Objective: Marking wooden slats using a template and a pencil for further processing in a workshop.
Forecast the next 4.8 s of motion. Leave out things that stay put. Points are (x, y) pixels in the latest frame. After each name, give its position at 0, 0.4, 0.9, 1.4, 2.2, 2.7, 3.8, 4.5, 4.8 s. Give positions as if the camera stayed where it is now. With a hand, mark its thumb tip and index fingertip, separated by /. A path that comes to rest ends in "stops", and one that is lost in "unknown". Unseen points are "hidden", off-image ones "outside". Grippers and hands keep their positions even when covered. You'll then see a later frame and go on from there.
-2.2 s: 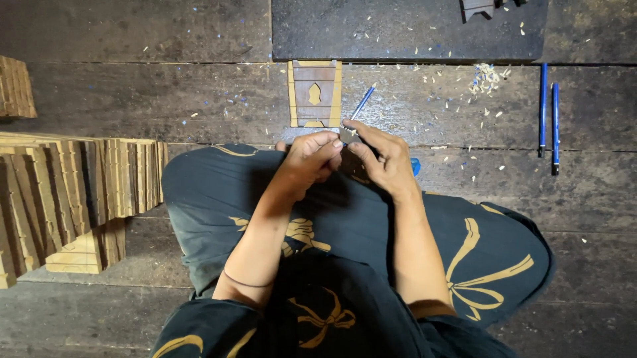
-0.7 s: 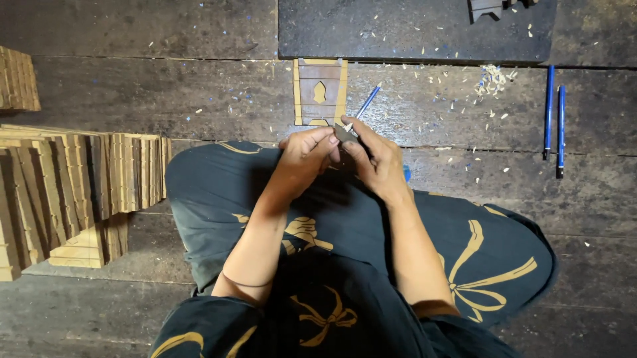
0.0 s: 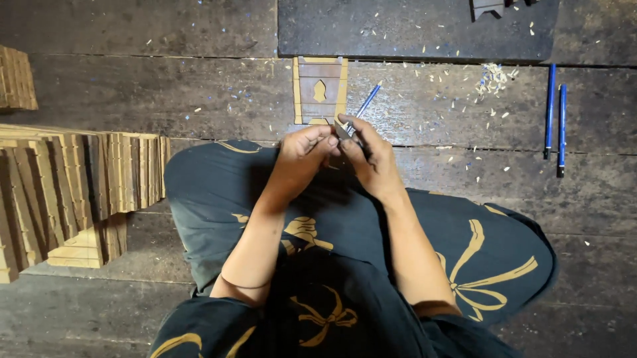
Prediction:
blue pencil: (328, 151) (330, 151) (335, 150) (281, 136) (330, 151) (306, 146) (317, 113) (349, 80) (348, 74)
blue utility knife: (370, 154) (373, 154) (386, 152) (435, 155) (370, 155) (434, 157) (433, 143) stops
left hand: (340, 139)/(347, 139) (343, 140)/(350, 144) (344, 143)/(352, 139) (289, 130)/(296, 120) (346, 145)/(349, 138) (309, 138)/(313, 128) (324, 103)/(321, 95) (315, 120)/(309, 82) (314, 120)/(309, 82)
right hand: (343, 141)/(338, 114) (346, 143)/(344, 118) (353, 142)/(347, 120) (441, 114)/(439, 91) (344, 142)/(340, 115) (417, 118)/(425, 106) (295, 154)/(304, 121) (349, 84)/(352, 75) (343, 74)/(349, 66)

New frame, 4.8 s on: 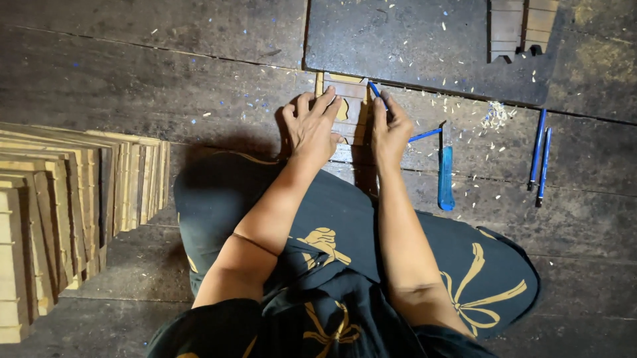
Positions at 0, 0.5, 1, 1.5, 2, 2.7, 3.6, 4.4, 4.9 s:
blue pencil: (381, 100) (386, 169) (381, 99) (366, 180) (323, 124) hidden hidden (342, 160) (337, 156)
left hand: (338, 139)/(338, 102) (339, 140)/(338, 101) (338, 139)/(337, 101) (341, 131)/(340, 100) (324, 80)/(350, 30) (339, 90)/outside (329, 82)/outside (322, 117)/(326, 117) (322, 127)/(330, 109)
right hand: (378, 100)/(382, 92) (375, 160)/(375, 157) (380, 100)/(379, 94) (360, 177)/(356, 172) (321, 143)/(321, 119) (313, 120)/(313, 116) (318, 116)/(318, 109) (344, 170)/(343, 152) (340, 169)/(340, 147)

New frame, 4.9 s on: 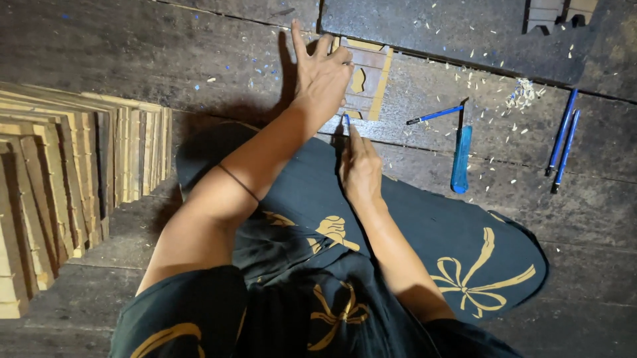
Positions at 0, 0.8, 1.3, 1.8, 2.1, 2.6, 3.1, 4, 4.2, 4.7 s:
blue pencil: (350, 133) (364, 131) (355, 129) (354, 133) (365, 133) (373, 102) (366, 90) (370, 96) (368, 100) (379, 89)
left hand: (335, 101)/(345, 81) (329, 96)/(347, 79) (330, 95)/(347, 86) (330, 95)/(347, 84) (331, 98)/(346, 85) (325, 89)/(348, 79) (327, 88)/(348, 76) (333, 96)/(350, 73) (329, 93)/(349, 72) (328, 89)/(351, 75)
right hand: (352, 148)/(353, 124) (366, 140)/(366, 124) (358, 140)/(356, 123) (362, 149)/(357, 128) (365, 143)/(365, 126) (376, 109)/(373, 95) (369, 98)/(368, 83) (371, 101)/(365, 91) (373, 105)/(365, 94) (383, 93)/(370, 91)

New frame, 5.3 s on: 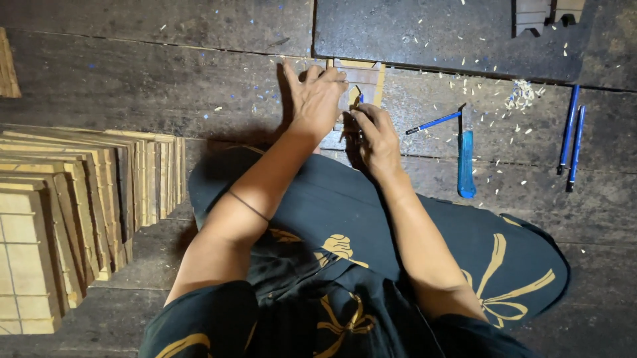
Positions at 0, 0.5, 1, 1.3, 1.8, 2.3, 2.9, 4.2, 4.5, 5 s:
blue pencil: (361, 110) (358, 103) (357, 102) (356, 107) (357, 110) (363, 94) (372, 72) (367, 69) (367, 69) (374, 62)
left hand: (331, 104)/(347, 90) (332, 106)/(346, 88) (341, 98)/(348, 87) (342, 99)/(349, 90) (341, 101)/(349, 90) (325, 105)/(341, 96) (338, 115)/(345, 91) (339, 117)/(345, 86) (339, 116)/(344, 87) (335, 114)/(345, 90)
right hand: (352, 125)/(356, 110) (347, 116)/(351, 105) (342, 114)/(347, 104) (320, 137)/(342, 108) (315, 148)/(340, 115) (358, 95)/(362, 93) (369, 83)/(368, 88) (356, 65)/(357, 60) (355, 63)/(356, 58) (354, 59)/(350, 59)

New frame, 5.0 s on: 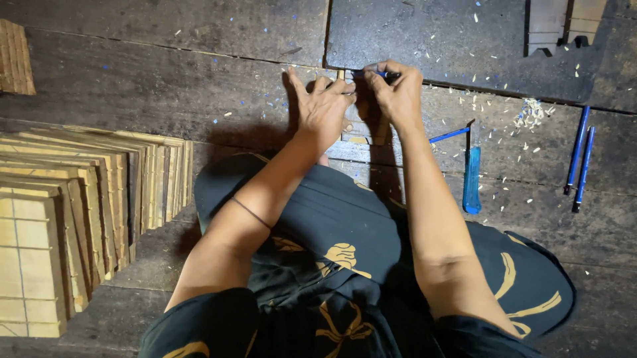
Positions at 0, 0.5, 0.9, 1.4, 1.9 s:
blue pencil: (387, 76) (403, 57) hidden hidden hidden
brown template with cutout: (362, 106) (362, 106) (362, 106) (367, 104) (405, 130)
left hand: (345, 125)/(356, 100) (341, 125)/(356, 101) (348, 121)/(357, 101) (333, 110)/(355, 99) (330, 103)/(335, 85)
right hand: (368, 72)/(363, 72) (385, 65)/(390, 68) (388, 78)/(377, 70) (334, 140)/(360, 113) (371, 165)/(403, 147)

